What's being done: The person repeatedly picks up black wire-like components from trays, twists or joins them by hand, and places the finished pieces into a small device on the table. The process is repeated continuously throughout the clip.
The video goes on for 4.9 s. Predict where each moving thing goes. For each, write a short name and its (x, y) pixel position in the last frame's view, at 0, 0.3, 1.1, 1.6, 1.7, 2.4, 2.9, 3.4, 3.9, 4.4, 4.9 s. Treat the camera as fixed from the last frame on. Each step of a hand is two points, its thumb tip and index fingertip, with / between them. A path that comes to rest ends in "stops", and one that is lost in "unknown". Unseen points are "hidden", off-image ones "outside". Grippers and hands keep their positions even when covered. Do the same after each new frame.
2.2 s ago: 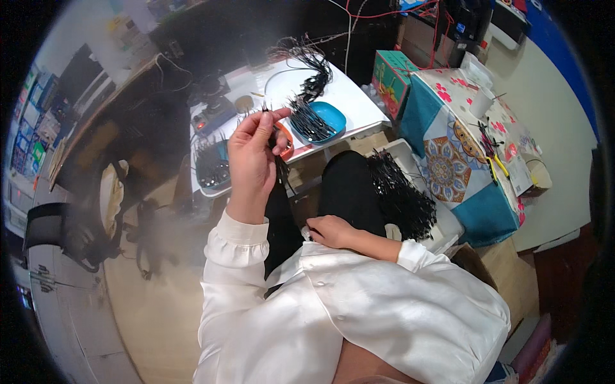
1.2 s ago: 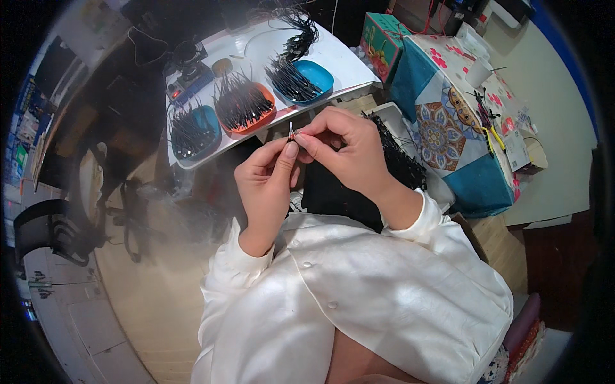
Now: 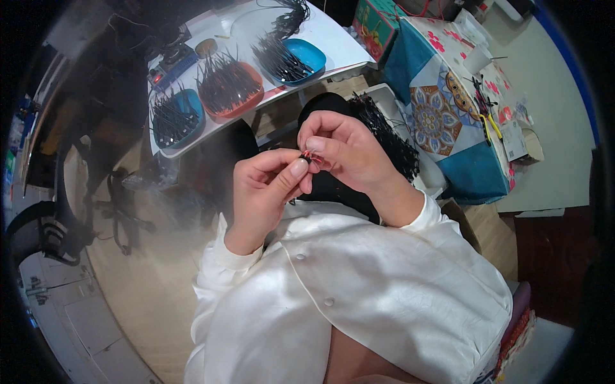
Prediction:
black cable bundle: (303, 161) (307, 162) (305, 166) (315, 173) (315, 174) (311, 174) (307, 189) (305, 191) (307, 194) (303, 191) (306, 212)
left hand: (300, 163)/(312, 161) (307, 167)/(317, 161) (303, 171)/(313, 174) (313, 177)/(318, 180) (316, 182)/(318, 179) (311, 180)/(315, 177) (307, 195)/(313, 193) (298, 196)/(306, 186) (298, 192)/(308, 185) (296, 187)/(307, 182) (300, 204)/(314, 195)
right hand: (313, 142)/(304, 140) (313, 143)/(306, 143) (353, 107)/(357, 125) (330, 174)/(328, 160) (332, 172)/(331, 161) (337, 178)/(331, 162) (330, 197)/(328, 173) (328, 157)/(323, 165) (330, 186)/(326, 176) (331, 181)/(327, 167) (322, 196)/(324, 192)

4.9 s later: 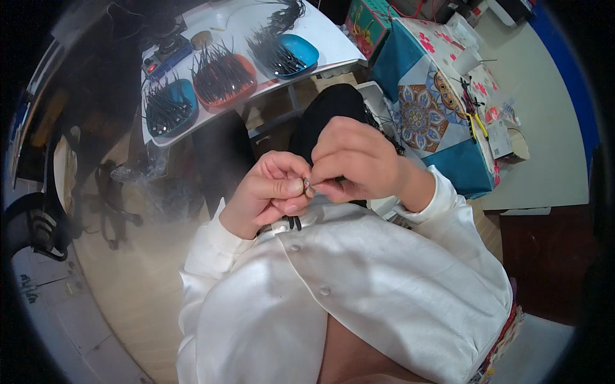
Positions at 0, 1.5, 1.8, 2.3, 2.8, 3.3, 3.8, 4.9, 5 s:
black cable bundle: (300, 195) (188, 40) (195, 42) hidden hidden hidden hidden (431, 75) (468, 83)
left hand: (294, 187)/(307, 179) (189, 33)/(188, 32) (202, 38)/(197, 40) (197, 44)/(198, 40) (166, 41)/(164, 42) (158, 54)/(157, 56) (159, 54)/(157, 56) (283, 59)/(281, 53) (265, 91)/(266, 86)
right hand: (315, 180)/(318, 175) (299, 123)/(293, 110) (298, 123)/(292, 110) (297, 123)/(292, 112) (297, 122)/(293, 113) (295, 124)/(291, 114) (296, 123)/(291, 112) (428, 75)/(411, 77) (460, 89)/(446, 90)

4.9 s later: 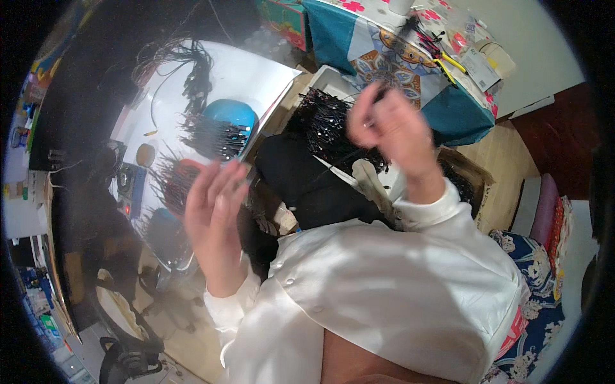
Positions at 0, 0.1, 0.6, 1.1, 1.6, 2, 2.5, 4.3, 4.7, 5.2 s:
black cable bundle: (379, 98) (427, 64) (336, 119) hidden hidden hidden hidden hidden hidden hidden
black cable bundle: hidden hidden hidden hidden (146, 242) (177, 239) (197, 218) (226, 251) (226, 249) (219, 237)
left hand: (219, 196)/(213, 166) (229, 207)/(227, 190) (191, 255)/(189, 252) (159, 226)/(160, 234) (147, 248)/(144, 241) (163, 233)/(164, 224) (182, 219)/(185, 209) (211, 242)/(223, 243) (211, 241)/(223, 242) (217, 239)/(218, 227)
right hand: (376, 105)/(357, 113) (422, 80)/(404, 86) (335, 125)/(343, 123) (283, 138)/(282, 136) (188, 179)/(194, 170) (179, 186)/(185, 181) (212, 223)/(216, 213) (208, 227)/(203, 222) (210, 222)/(206, 223) (214, 222)/(215, 221)

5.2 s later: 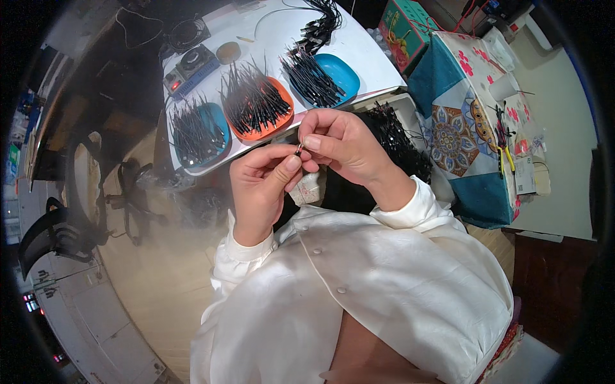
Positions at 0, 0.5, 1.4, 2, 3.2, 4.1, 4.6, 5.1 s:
black cable bundle: (298, 156) (306, 153) (282, 133) (292, 123) (304, 153) (275, 135) (273, 132) (249, 123)
left hand: (294, 156)/(301, 147) (306, 156)/(313, 148) (281, 124)/(287, 118) (284, 113)/(289, 102) (297, 140)/(309, 145) (275, 133)/(285, 135) (272, 126)/(283, 126) (237, 104)/(248, 102)
right hand: (309, 139)/(303, 139) (310, 137)/(311, 144) (323, 75)/(328, 76) (302, 138)/(308, 130) (311, 123)/(305, 121) (336, 26)/(340, 31) (333, 4)/(338, 7) (307, 203)/(312, 197)

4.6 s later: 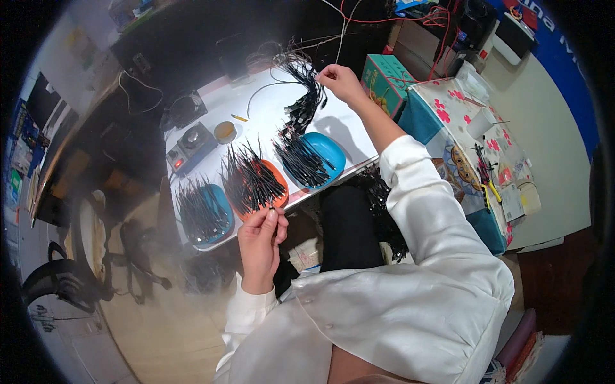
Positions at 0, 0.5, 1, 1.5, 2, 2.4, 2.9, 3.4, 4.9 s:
black cable bundle: (272, 216) (251, 212) (296, 269) (313, 271) (316, 278) (316, 280) (317, 285) (330, 289) (323, 298)
left hand: (270, 211)/(280, 210) (239, 196)/(249, 194) (292, 267)/(299, 262) (313, 274)/(313, 258) (313, 279)/(320, 268) (317, 283)/(316, 269) (315, 286)/(324, 279) (328, 288)/(336, 284) (326, 291)/(333, 288)
right hand: (315, 79)/(320, 81) (307, 272)/(311, 267) (323, 223)/(313, 214) (325, 267)/(328, 263) (331, 273)/(326, 265) (328, 275)/(328, 265) (332, 277)/(322, 272) (335, 277)/(330, 276) (333, 287)/(342, 280)

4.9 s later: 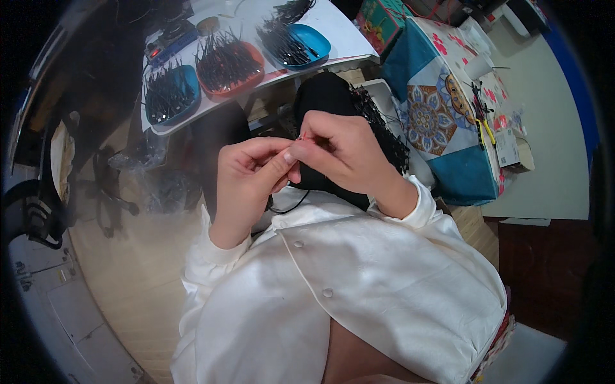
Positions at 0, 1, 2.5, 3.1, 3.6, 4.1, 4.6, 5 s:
black cable bundle: (288, 161) (301, 164) (290, 186) (301, 194) (305, 190) (312, 197) (290, 149) (235, 70)
left hand: (293, 150)/(302, 151) (300, 164)/(307, 169) (287, 184)/(293, 174) (292, 190)/(301, 182) (305, 191)/(312, 182) (308, 195)/(317, 189) (285, 150)/(293, 144) (231, 69)/(235, 64)
right hand: (302, 138)/(315, 143) (325, 166)/(320, 148) (342, 143)/(348, 134) (328, 183)/(326, 174) (335, 183)/(329, 171) (330, 194)/(333, 186) (313, 156)/(308, 135) (278, 83)/(281, 58)

